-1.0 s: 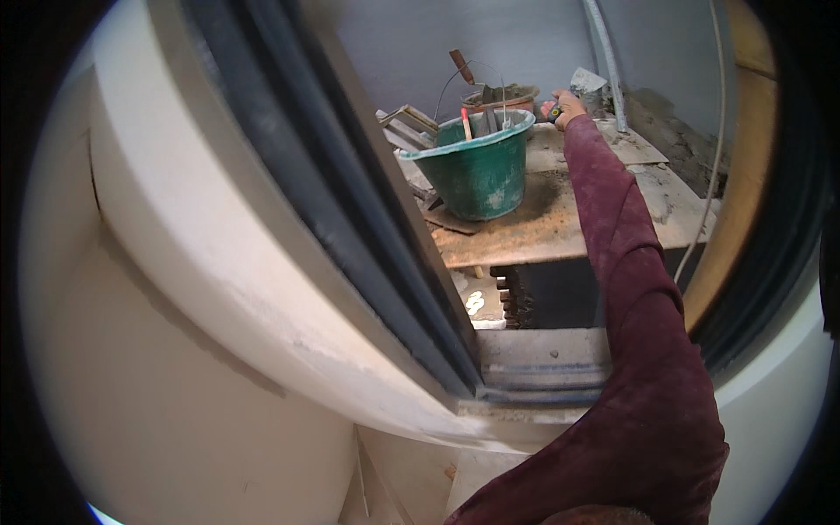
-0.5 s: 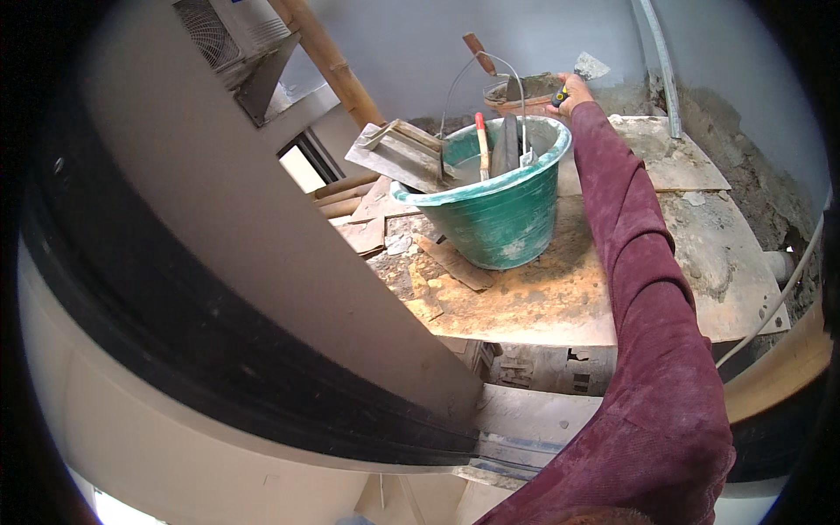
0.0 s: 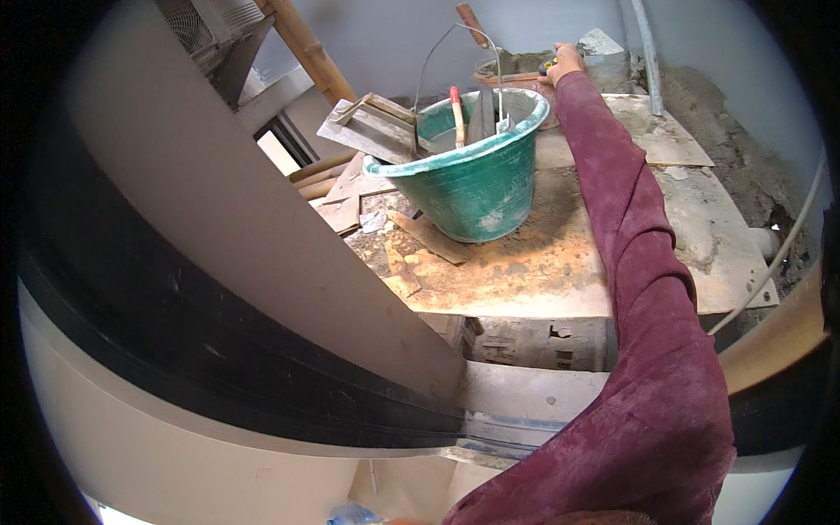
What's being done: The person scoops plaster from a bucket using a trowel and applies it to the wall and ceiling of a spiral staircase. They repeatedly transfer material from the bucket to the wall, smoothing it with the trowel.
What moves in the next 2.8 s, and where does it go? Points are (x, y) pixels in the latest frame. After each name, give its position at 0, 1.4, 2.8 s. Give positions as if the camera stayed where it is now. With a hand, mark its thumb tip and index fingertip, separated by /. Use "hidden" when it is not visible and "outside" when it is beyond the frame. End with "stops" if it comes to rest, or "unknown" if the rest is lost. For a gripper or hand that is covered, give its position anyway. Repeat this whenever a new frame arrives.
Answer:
putty trowel with yellow-black handle: (575, 54) outside outside
small white-coated plaster bucket: hidden (381, 513) outside
left hand: (354, 498)/(360, 499) (344, 522)/(352, 516) outside
right hand: (548, 46)/(554, 55) outside outside

